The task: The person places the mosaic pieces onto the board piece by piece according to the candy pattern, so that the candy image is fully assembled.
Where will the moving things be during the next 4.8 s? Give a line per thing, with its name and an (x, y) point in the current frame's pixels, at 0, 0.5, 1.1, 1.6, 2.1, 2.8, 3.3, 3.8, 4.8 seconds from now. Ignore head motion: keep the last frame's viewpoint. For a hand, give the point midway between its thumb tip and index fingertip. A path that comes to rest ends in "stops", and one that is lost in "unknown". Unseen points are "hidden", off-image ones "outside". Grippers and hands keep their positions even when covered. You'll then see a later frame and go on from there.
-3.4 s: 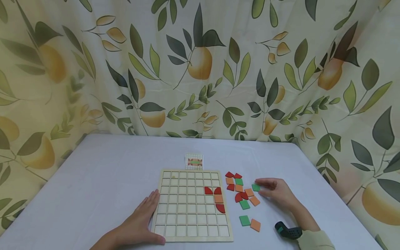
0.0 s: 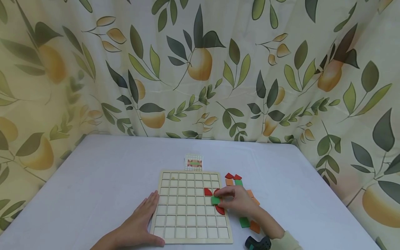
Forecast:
right hand: (222, 199) (219, 198) (217, 199) (216, 199) (216, 199) (229, 184) (237, 176) (241, 174) (245, 172)

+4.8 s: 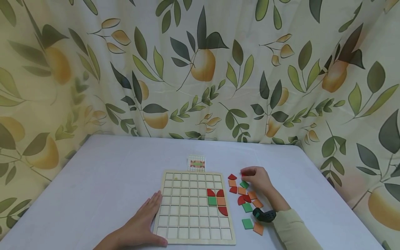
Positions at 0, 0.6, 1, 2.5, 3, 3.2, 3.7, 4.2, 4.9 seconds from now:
red quarter-circle tile: (243, 174) (245, 174) (245, 176) (233, 185) (224, 196) (221, 202) (217, 209) (215, 210) (213, 210)
right hand: (248, 173) (249, 174) (251, 174) (239, 184) (229, 195) (225, 200) (221, 208) stops

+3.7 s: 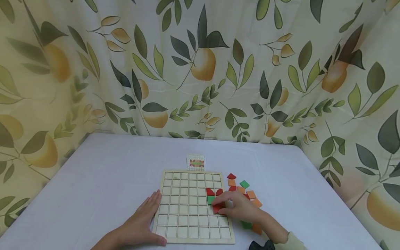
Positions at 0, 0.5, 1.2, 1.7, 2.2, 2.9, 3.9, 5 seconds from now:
right hand: (220, 207) (220, 207) (218, 208) (217, 208) (219, 204) (234, 187) (238, 179) (241, 178)

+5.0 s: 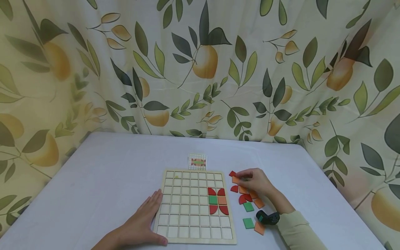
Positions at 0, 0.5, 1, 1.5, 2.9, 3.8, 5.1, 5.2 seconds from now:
orange square tile: (236, 180) (231, 181) (223, 184) (214, 187) (204, 191) stops
right hand: (243, 178) (237, 179) (229, 182) (221, 185) (211, 189) (210, 189) (248, 182) (249, 181)

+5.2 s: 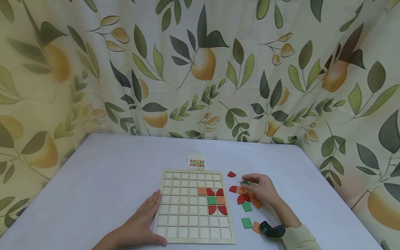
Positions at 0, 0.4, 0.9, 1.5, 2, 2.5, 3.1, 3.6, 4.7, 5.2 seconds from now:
green square tile: (244, 183) (245, 182) (246, 182) (247, 183) (238, 182) (227, 185) (213, 191) (206, 196) (202, 200) (202, 199)
right hand: (248, 181) (249, 180) (250, 180) (253, 181) (244, 180) (233, 184) (219, 189) (212, 195) (208, 199) (208, 199)

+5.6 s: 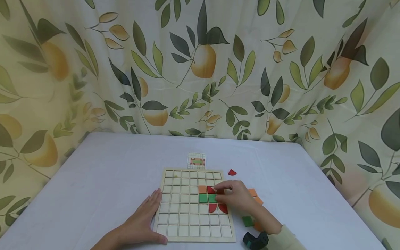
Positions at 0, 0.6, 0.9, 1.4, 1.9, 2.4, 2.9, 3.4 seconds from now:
orange square tile: hidden hidden hidden (241, 187) (243, 186) (242, 186) (234, 189) (226, 191)
right hand: (220, 192) (240, 184) (243, 183) (246, 184) (247, 184) (248, 184) (240, 187) (232, 189)

